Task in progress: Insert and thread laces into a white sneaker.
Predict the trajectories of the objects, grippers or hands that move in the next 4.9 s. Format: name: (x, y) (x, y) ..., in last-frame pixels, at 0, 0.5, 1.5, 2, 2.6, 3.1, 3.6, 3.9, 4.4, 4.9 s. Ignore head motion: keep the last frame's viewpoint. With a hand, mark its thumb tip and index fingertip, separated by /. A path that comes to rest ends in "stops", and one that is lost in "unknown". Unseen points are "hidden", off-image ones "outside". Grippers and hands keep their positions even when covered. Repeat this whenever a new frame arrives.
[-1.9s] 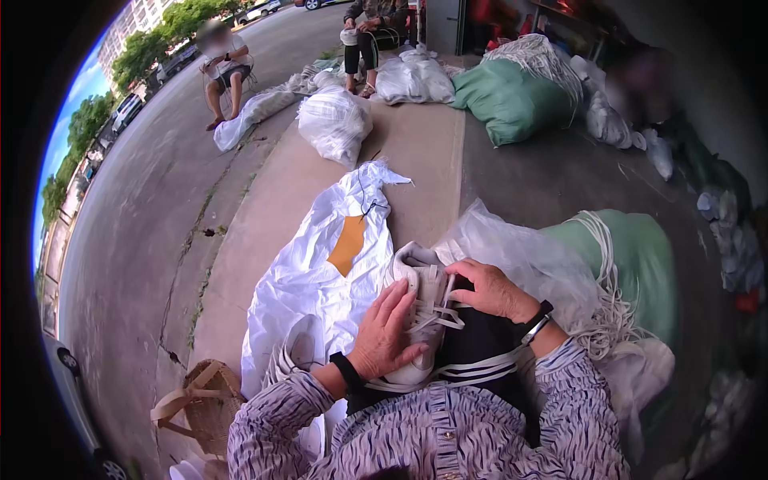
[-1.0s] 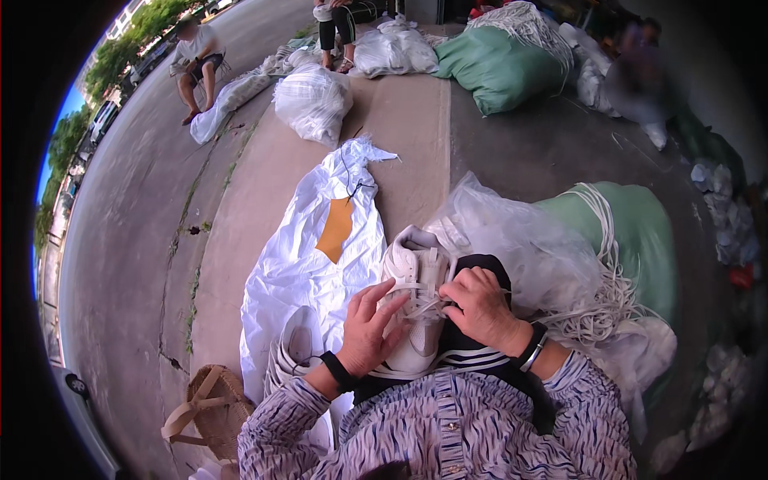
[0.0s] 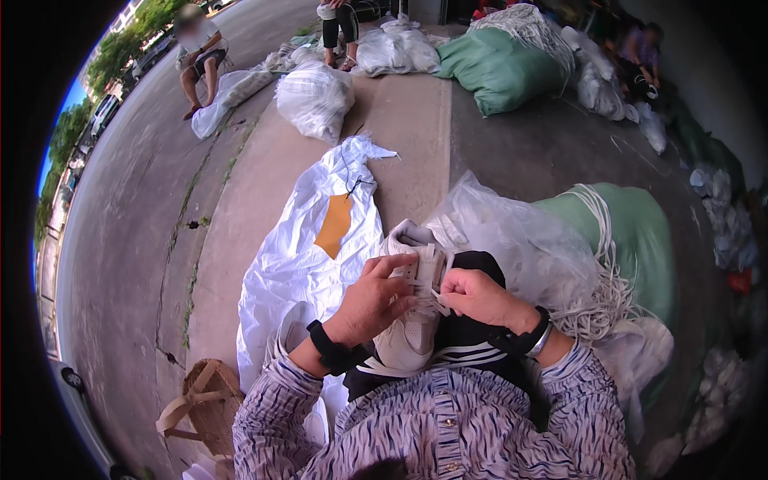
flat white shoelace: (427, 295) (429, 289) (435, 285) (426, 288) (426, 276) (425, 274) (425, 274) (428, 276) (416, 286) (421, 285)
left hand: (411, 304)/(407, 296) (408, 299)/(403, 293) (398, 289)/(394, 270) (391, 295)/(378, 291) (312, 222)/(323, 244) (270, 240)/(292, 249) (239, 232)/(262, 222) (175, 229)/(189, 215) (172, 268)/(181, 267) (380, 266)/(383, 260)
right hand: (444, 298)/(447, 298) (477, 284)/(476, 306) (599, 253)/(592, 263) (454, 314)/(445, 311) (449, 286)/(454, 284) (436, 287)/(445, 283) (460, 272)/(459, 279) (603, 263)/(595, 269) (642, 324)/(639, 318) (456, 273)/(455, 275)

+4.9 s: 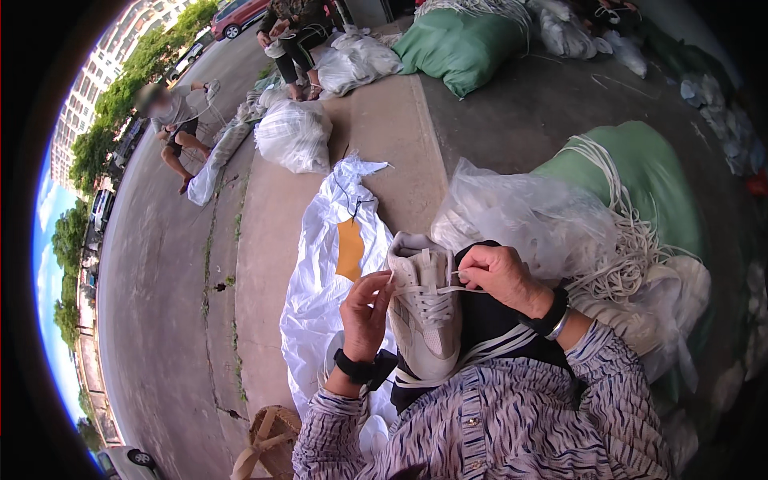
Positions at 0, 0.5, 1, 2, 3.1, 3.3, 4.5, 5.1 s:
flat white shoelace: (432, 295) (434, 299) (432, 295) (441, 306) (463, 276) (451, 292) (446, 284) (468, 273)
left hand: (390, 286)/(391, 280) (404, 300)/(406, 308) (408, 288)/(410, 298) (416, 299)/(421, 286) (451, 297)/(452, 285) (403, 292)/(411, 277) (436, 290)/(427, 285) (429, 288)/(432, 280)
right hand: (465, 272)/(465, 274) (462, 286)/(466, 289) (462, 279)/(461, 277) (461, 287)/(459, 286) (647, 68)/(615, 52) (595, 168)/(586, 169) (462, 291)/(467, 300) (708, 138)/(711, 142)

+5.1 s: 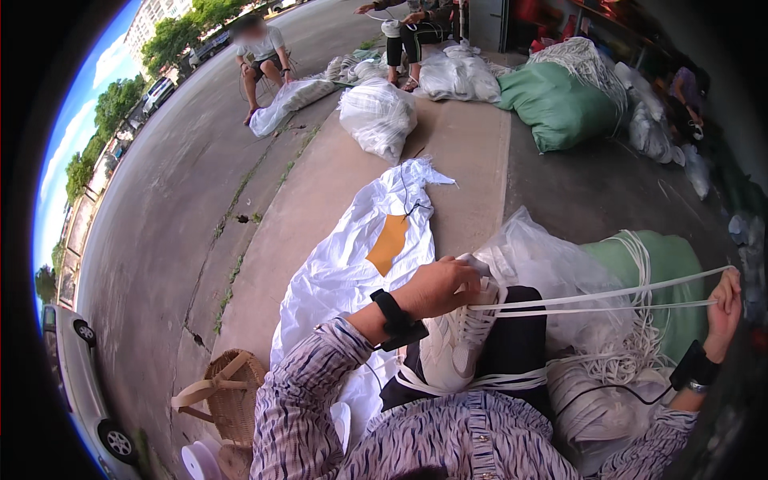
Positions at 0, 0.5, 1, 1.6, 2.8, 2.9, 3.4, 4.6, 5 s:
flat white shoelace: (494, 308) (492, 304) (463, 308) (467, 314) (471, 317) (468, 320) (470, 325) (475, 317) (461, 325)
left hand: (470, 307)/(475, 300) (404, 205)/(414, 217) (254, 238)/(262, 232) (443, 312)/(436, 306) (454, 296)/(457, 285) (453, 300)/(466, 286) (459, 309)/(457, 305) (469, 268)/(469, 277) (467, 279)/(472, 281)
right hand: (736, 273)/(737, 278) (737, 279)/(732, 279) (601, 317)/(596, 318) (498, 308)/(498, 311) (502, 309)/(502, 308) (500, 309)/(501, 306) (494, 310)/(493, 303) (504, 258)/(498, 268) (460, 291)/(467, 292)

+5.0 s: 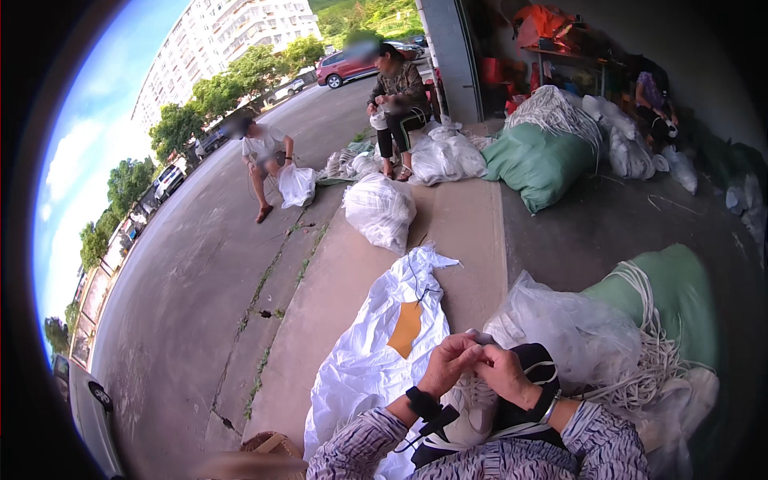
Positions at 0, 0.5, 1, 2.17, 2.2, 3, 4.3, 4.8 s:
flat white shoelace: (476, 388) (519, 353) (484, 373) (480, 377) (480, 377) (477, 379) stops
left hand: (475, 348)/(480, 349) (518, 366)/(523, 360) (460, 365)/(453, 368) (464, 373)/(455, 371) (464, 373)/(455, 372) (449, 356)/(454, 358) (459, 365)/(460, 373) (460, 364)/(457, 371)
right hand: (471, 359)/(478, 359) (561, 305)/(551, 306) (563, 322)/(560, 324) (512, 363)/(514, 363) (511, 362)/(514, 362) (508, 364)/(500, 360) (478, 361)/(474, 360) (476, 365)/(468, 362)

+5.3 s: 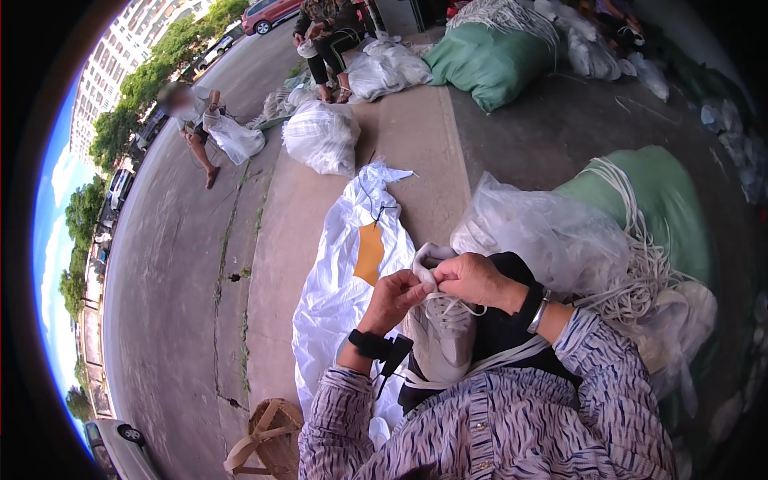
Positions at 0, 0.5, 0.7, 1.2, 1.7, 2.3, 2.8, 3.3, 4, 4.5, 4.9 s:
white sneaker upper: (440, 317) (443, 315) (437, 316) (442, 318) (406, 322) (402, 334) (381, 298) hidden hidden hidden hidden
white sneaker upper: hidden hidden hidden hidden (449, 325) (455, 325) (532, 270) (442, 309) (455, 317) (461, 316) (459, 309)
left hand: (428, 286)/(423, 294) (429, 285)/(433, 297) (416, 294)/(421, 307) (425, 261)/(425, 261) (368, 278)/(382, 273) (353, 290)/(372, 282) (344, 299)/(350, 285) (392, 274)/(413, 268) (459, 312)/(429, 257) (464, 316)/(440, 258) (461, 311)/(447, 259)
right hand: (440, 287)/(437, 284) (522, 237)/(524, 238) (485, 339)/(457, 323) outside outside (432, 277)/(435, 280) (514, 211)/(497, 201) (445, 250)/(446, 250) (482, 275)/(478, 270) (514, 363)/(514, 362) (511, 360)/(515, 361)

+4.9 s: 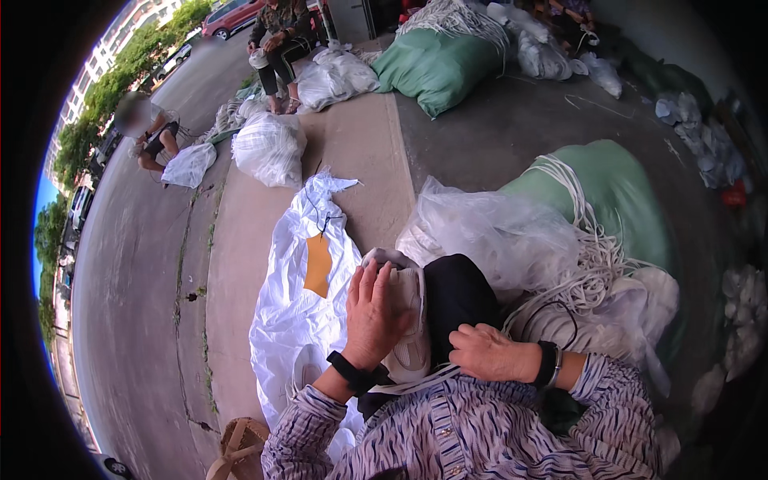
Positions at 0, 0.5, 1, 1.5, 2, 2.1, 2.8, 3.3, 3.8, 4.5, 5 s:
white sneaker upper: (402, 314) (385, 312) (385, 312) (385, 312) (393, 315) stops
flat white shoelace: (442, 371) (460, 353) (456, 303) (453, 366) (505, 279) (468, 280) (423, 320) (422, 328) (424, 327) (413, 330) (415, 331)
left hand: (406, 316)/(386, 265) (462, 350)/(461, 335) (361, 349)/(367, 356) (429, 349)/(426, 346) (397, 335)/(387, 336) (399, 334)/(383, 335) (405, 333)/(384, 334) (405, 330)/(387, 332) (407, 331)/(389, 332) (406, 341)/(388, 333) (398, 344)/(399, 336)
right hand: (462, 361)/(467, 362) (461, 350)/(464, 346) (569, 239)/(571, 242) (429, 334)/(409, 303) (511, 239)/(506, 235) (469, 284)/(464, 281) (428, 321)/(426, 316) (430, 323)/(432, 321) (428, 320)/(431, 319) (417, 328)/(419, 330) (421, 332)/(423, 326)

